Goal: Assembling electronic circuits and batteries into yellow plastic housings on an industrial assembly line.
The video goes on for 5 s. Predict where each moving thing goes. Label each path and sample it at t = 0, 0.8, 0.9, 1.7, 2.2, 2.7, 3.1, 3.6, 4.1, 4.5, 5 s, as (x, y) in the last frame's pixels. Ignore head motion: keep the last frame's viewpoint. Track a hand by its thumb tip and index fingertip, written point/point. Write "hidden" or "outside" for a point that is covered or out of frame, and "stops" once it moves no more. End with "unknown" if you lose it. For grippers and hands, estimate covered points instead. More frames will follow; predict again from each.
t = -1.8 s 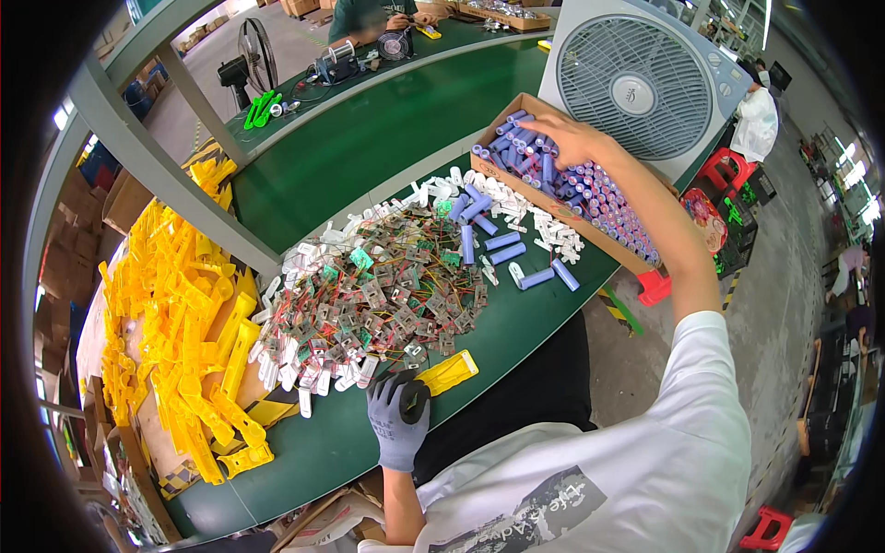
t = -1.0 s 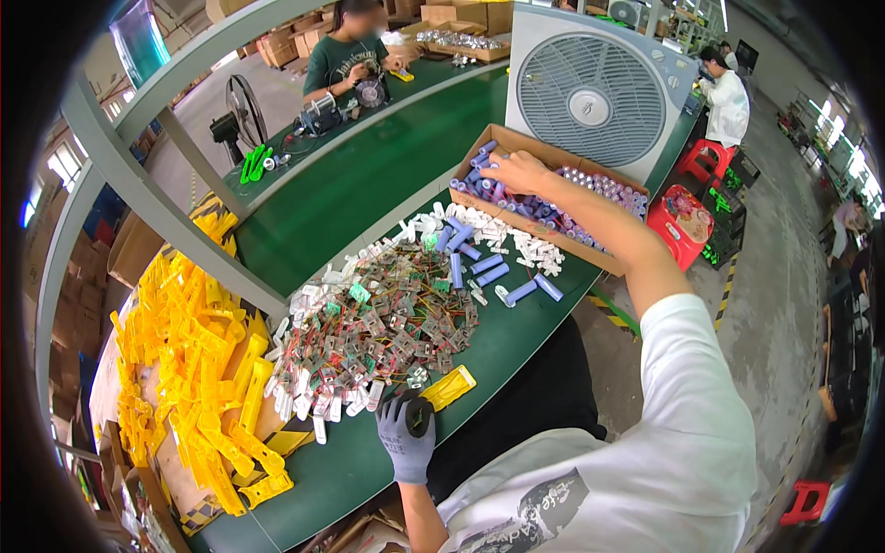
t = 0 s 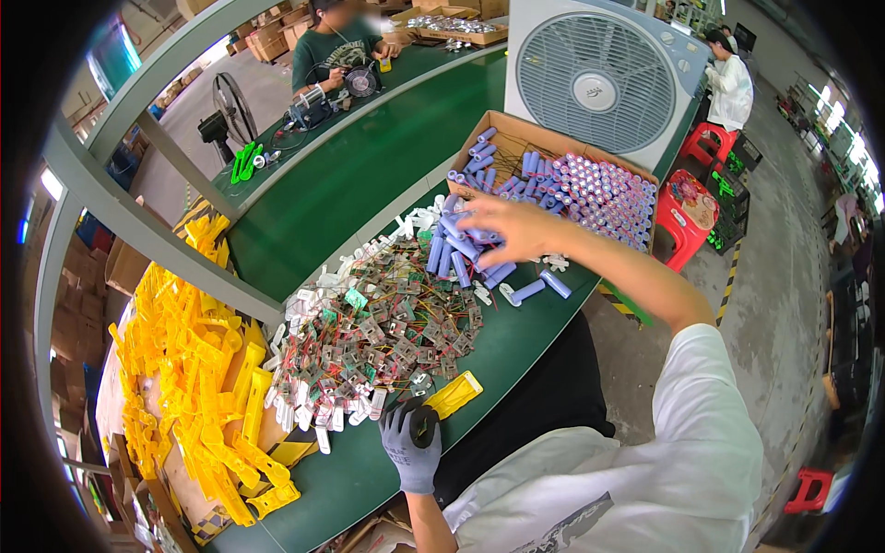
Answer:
bunch of purple batteries: (548, 182) (549, 180) (543, 175) (478, 221) (479, 236) (479, 236) hidden hidden hidden hidden hidden
bunch of purple batteries: hidden hidden hidden (584, 189) (579, 199) (552, 178) (473, 216) (467, 219) (479, 227) stops
right hand: (488, 253)/(468, 216) (547, 176)/(553, 169) (545, 166)/(555, 164) (482, 174)/(477, 179) (569, 196)/(574, 186) (539, 131)/(556, 144) (448, 169)/(467, 183) (487, 203)/(496, 201) (512, 390)/(514, 388) (520, 341)/(518, 327) (591, 321)/(593, 320)

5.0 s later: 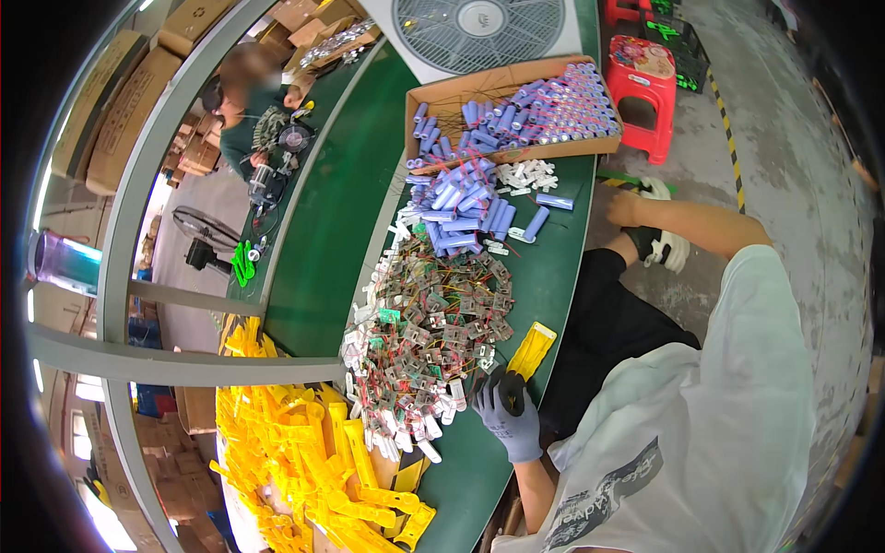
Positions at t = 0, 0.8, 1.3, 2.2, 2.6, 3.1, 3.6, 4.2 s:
yellow plastic housing: (526, 361) (526, 361) (526, 361) (519, 348) (513, 354) (509, 395) (505, 389) (510, 380)
purple cylindrical battery: (555, 202) (555, 202) (543, 202) (525, 341) (521, 345) (535, 392) hidden hidden
left hand: (519, 388)/(510, 378) (516, 379)/(507, 371) (512, 366)/(507, 355) (515, 362)/(508, 354) (505, 372)/(485, 351) (529, 396)/(466, 427) (514, 385)/(457, 383) (494, 382)/(469, 371)
right hand: (610, 219)/(612, 216) (628, 235)/(630, 230) (549, 205)/(557, 192) (541, 339)/(533, 334) (539, 349)/(530, 338) (547, 402)/(536, 383) (401, 243)/(394, 245) (447, 283)/(445, 283)

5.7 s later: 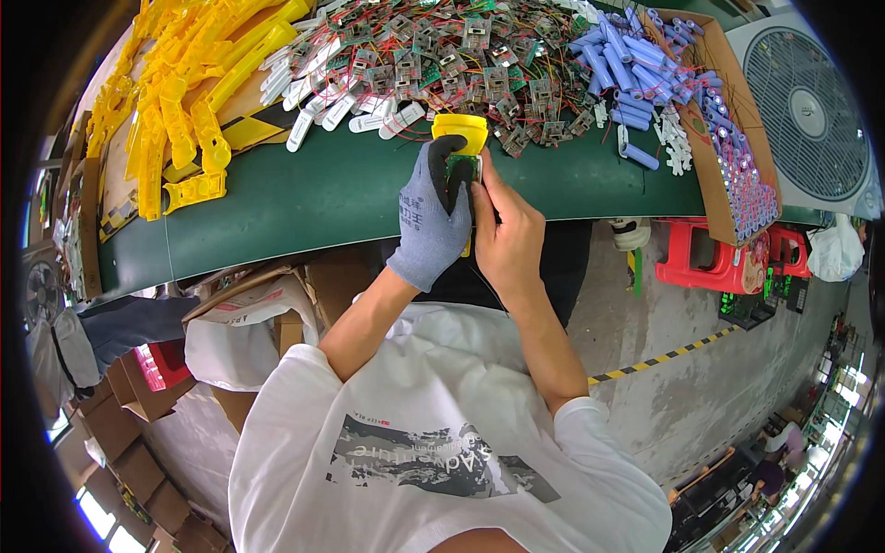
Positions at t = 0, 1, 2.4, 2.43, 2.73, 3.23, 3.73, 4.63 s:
small white plastic switch piece: (478, 169) (496, 164) (479, 176) (479, 176) (486, 172) (490, 181) (483, 174) (476, 168)
right hand: (475, 189)/(485, 150) (503, 175)/(503, 165) (488, 192)/(489, 174) (488, 192)/(488, 174) (486, 182)/(490, 173) (495, 181)/(499, 163) (483, 185)/(486, 162) (476, 187)/(479, 153)

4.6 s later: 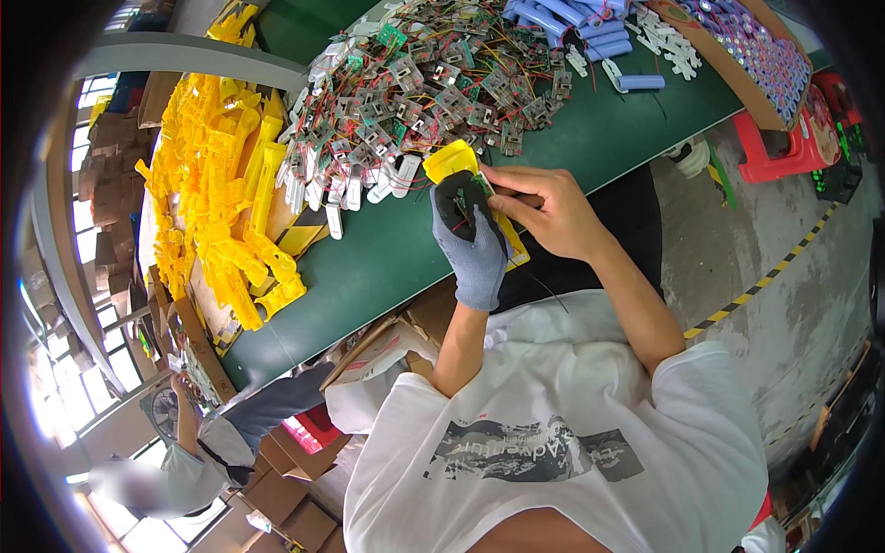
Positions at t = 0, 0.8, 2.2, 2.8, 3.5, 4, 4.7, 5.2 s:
yellow plastic housing: (477, 202) (456, 220) outside outside stops
yellow plastic housing: hidden hidden hidden (262, 180) (224, 220) (340, 216) (188, 169) (191, 90)
small white plastic switch piece: (487, 185) (469, 205) hidden hidden hidden hidden hidden hidden
left hand: (472, 195)/(468, 178) (443, 219)/(430, 204) outside (277, 180)/(253, 165) (228, 227)/(222, 204) (354, 216)/(345, 203) (221, 161)/(205, 150) (215, 71)/(206, 70)
right hand: (496, 202)/(483, 170) (491, 227)/(473, 192) (470, 171)/(463, 159) (571, 154)/(554, 160) (554, 46)/(548, 51) outside outside outside

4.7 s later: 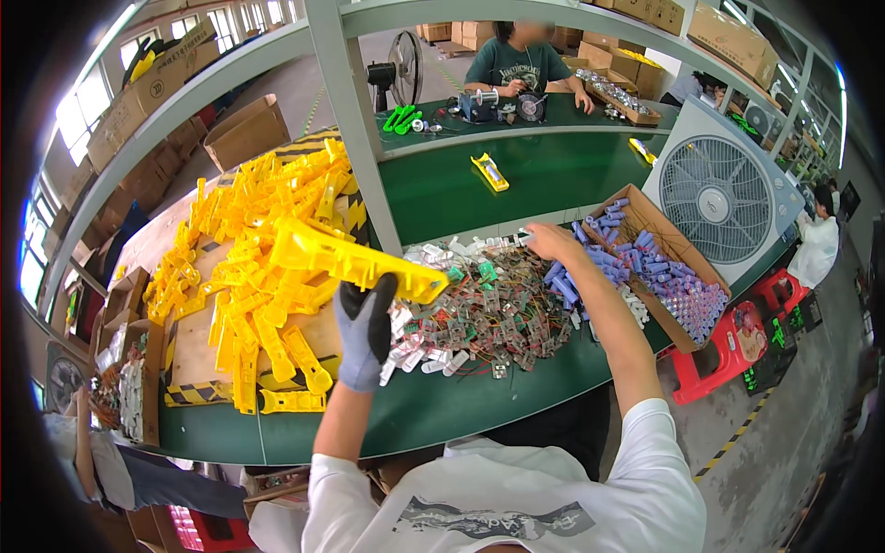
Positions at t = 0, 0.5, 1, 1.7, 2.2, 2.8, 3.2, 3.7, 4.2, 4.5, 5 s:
yellow plastic housing: (357, 263) (392, 215) (408, 194) (469, 223) (462, 254) (491, 223) (450, 204) (475, 213) (575, 309) (575, 315) (575, 321)
green circuit board wired to a white light piece: (523, 236) (531, 232) (533, 249) (523, 274) (525, 261) (533, 285) (555, 316) (554, 317) (582, 317) stops
left hand: (388, 280)/(377, 263) (421, 223)/(407, 213) (446, 214)/(427, 200) (500, 256)/(492, 241) (465, 267)/(477, 242) (509, 244)/(501, 210) (471, 220)/(454, 188) (487, 241)/(467, 188) (568, 310)/(574, 290) (573, 309)/(575, 294) (577, 313)/(577, 302)
right hand: (527, 243)/(530, 230) (528, 239)/(528, 225) (527, 248)/(524, 250) (519, 283)/(521, 281) (517, 281)/(527, 261) (525, 299)/(533, 277) (546, 335)/(548, 306) (552, 315)/(558, 302) (596, 297)/(586, 321) (597, 299)/(590, 319) (601, 299)/(595, 323)

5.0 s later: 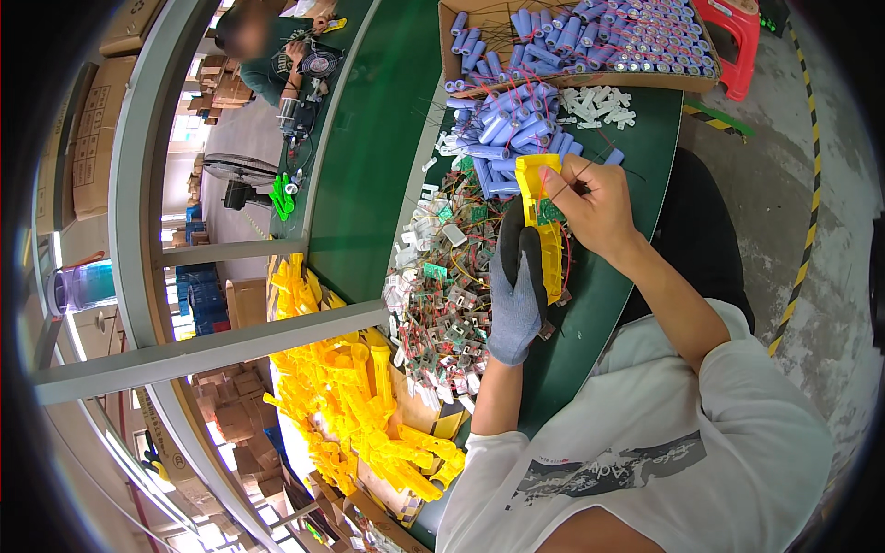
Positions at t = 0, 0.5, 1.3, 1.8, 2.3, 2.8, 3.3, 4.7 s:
yellow plastic housing: (545, 227) (525, 233) (509, 231) (505, 237) (461, 236) (557, 279) (592, 303) (612, 308)
green circuit board wired to a white light piece: (550, 210) (528, 219) (508, 215) (505, 219) (441, 231) hidden hidden hidden
left hand: (532, 227)/(527, 197) (515, 233)/(519, 226) (495, 230)/(490, 211) (492, 233)/(495, 221) (441, 255)/(435, 233) (568, 302)/(556, 260) (579, 324)/(576, 312) (602, 338)/(590, 327)
right hand: (542, 173)/(569, 197) (550, 178)/(562, 199) (523, 205)/(531, 210) (520, 210)/(530, 217) (498, 239)/(501, 213) (582, 292)/(557, 256) (616, 306)/(594, 281) (639, 252)/(630, 248)

